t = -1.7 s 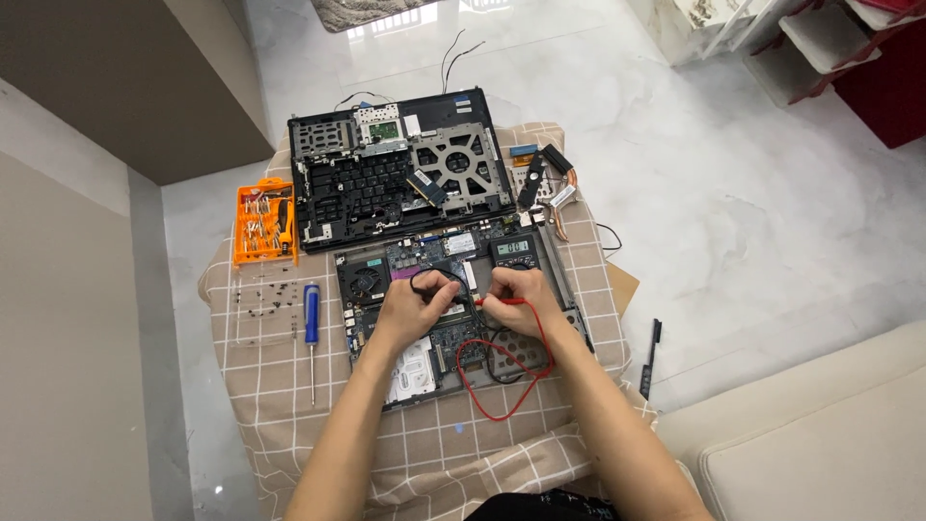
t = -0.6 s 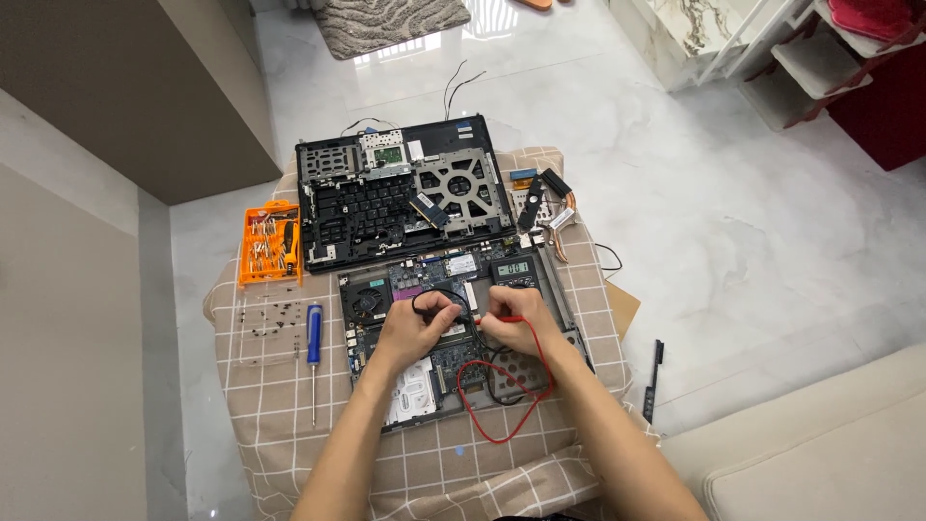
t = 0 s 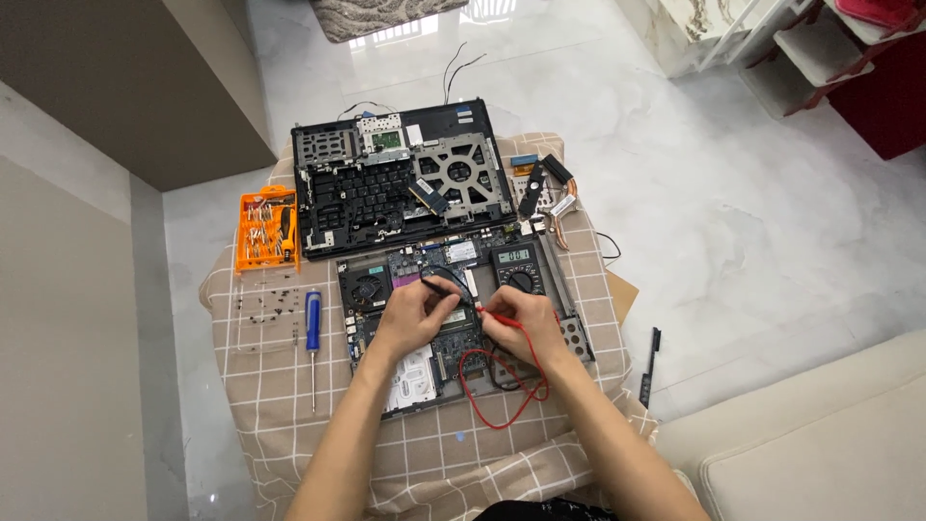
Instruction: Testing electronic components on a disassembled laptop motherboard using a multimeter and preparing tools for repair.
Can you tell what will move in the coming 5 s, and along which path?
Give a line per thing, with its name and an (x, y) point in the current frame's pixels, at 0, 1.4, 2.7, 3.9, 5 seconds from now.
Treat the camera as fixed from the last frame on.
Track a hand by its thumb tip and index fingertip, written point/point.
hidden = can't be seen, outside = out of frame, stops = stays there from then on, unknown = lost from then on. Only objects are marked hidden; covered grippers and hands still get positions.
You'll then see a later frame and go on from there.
right hand: (483, 318)/(488, 316) (484, 319)/(491, 319) (482, 320)/(490, 321) (490, 322)/(488, 319) (486, 307)/(475, 299)

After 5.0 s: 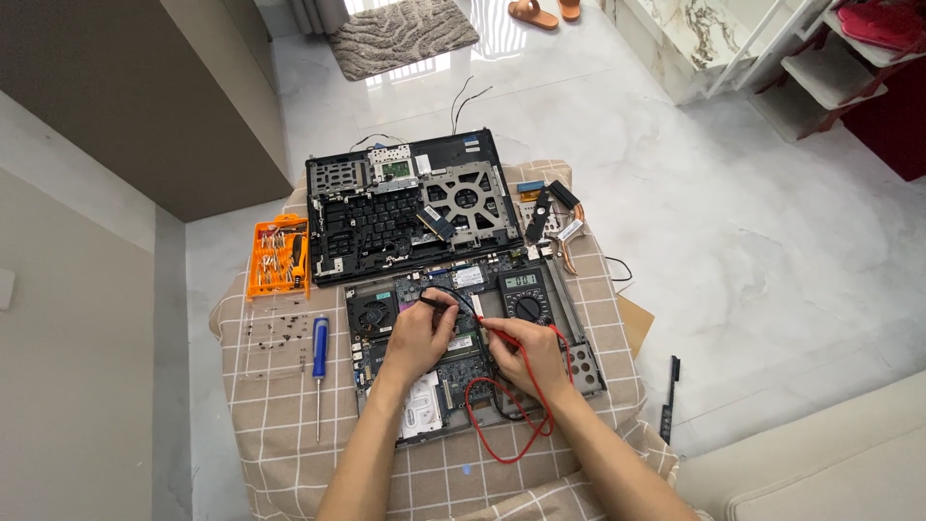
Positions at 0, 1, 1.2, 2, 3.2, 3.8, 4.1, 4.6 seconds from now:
red multimeter probe: (498, 333) (487, 306) stops
left hand: (455, 311)/(457, 310) (457, 312)/(469, 293) (457, 311)/(466, 291) (455, 319)/(464, 299) (455, 316)/(465, 300) (457, 317)/(467, 301) (455, 318)/(466, 303) (456, 311)/(466, 295)
right hand: (490, 331)/(479, 322) (490, 320)/(481, 300) (488, 321)/(480, 302) (488, 321)/(480, 302) (490, 318)/(483, 304) stops

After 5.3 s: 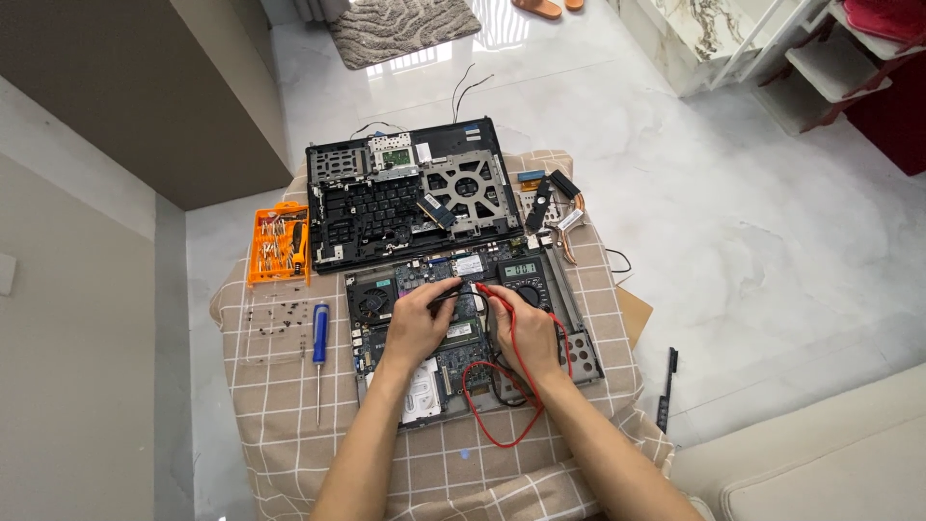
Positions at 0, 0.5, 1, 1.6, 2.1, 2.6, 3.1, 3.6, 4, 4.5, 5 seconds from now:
red multimeter probe: (492, 294) (489, 292) (495, 282) (514, 239) stops
black multimeter probe: (444, 295) (442, 295) (439, 297) (450, 259) (459, 257) stops
left hand: (453, 297)/(463, 281) (456, 298)/(463, 285) (453, 295)/(461, 280) (463, 254)/(470, 245) (470, 259)/(477, 250) (473, 260)/(480, 251) (470, 256)/(476, 247) (473, 260)/(479, 251) stops
right hand: (491, 299)/(487, 288) (489, 301)/(484, 287) (498, 290)/(488, 278) (501, 239)/(509, 233) stops

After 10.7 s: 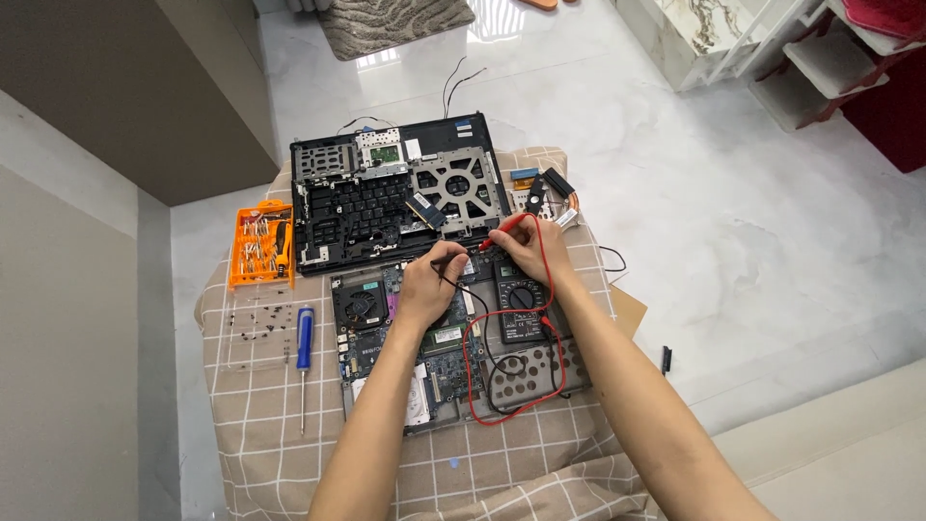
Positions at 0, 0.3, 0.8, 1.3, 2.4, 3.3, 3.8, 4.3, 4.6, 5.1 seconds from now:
red multimeter probe: (501, 233) (501, 233) (527, 217) (410, 347) (420, 332) stops
black multimeter probe: (447, 262) (447, 262) (418, 293) (384, 342) (404, 326) stops
left hand: (467, 255)/(466, 255) (469, 255)/(467, 255) (442, 280)/(446, 279) (399, 327)/(402, 314) (422, 330)/(425, 320) (423, 335)/(424, 325) (419, 336)/(421, 327) stops
right hand: (490, 232)/(497, 230) (491, 232)/(496, 231) (524, 205)/(522, 213) (425, 332)/(404, 326) (512, 297)/(528, 303) (515, 310)/(527, 307) (521, 315)/(516, 310) (522, 299)/(514, 295) (450, 350)/(444, 335) (483, 321)/(497, 269)

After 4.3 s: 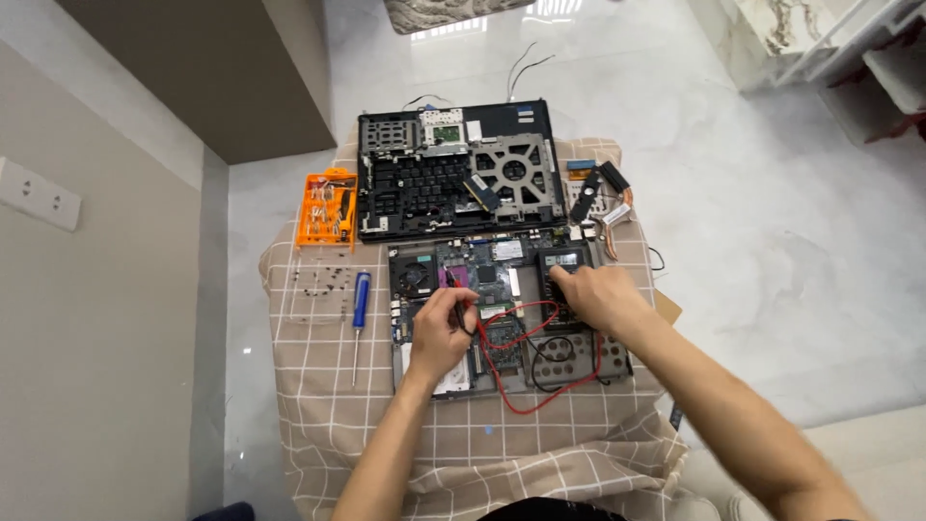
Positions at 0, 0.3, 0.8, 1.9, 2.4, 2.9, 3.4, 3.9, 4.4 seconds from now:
red multimeter probe: (466, 304) (467, 301) (468, 302) (491, 254) (483, 262) (471, 263) (464, 263) stops
black multimeter probe: (457, 305) (455, 304) (455, 301) (420, 266) (416, 274) (409, 276) (417, 277) stops
left hand: (475, 308)/(476, 298) (472, 303)/(475, 296) (472, 302)/(474, 296) (415, 272)/(426, 265) (435, 274)/(435, 262) (420, 272)/(427, 261) stops
right hand: (573, 285)/(564, 280) (502, 324)/(499, 309) (536, 301)/(556, 253) (479, 255)/(469, 253) (473, 261)/(464, 261) (464, 262)/(470, 261) (455, 264)/(454, 261) stops

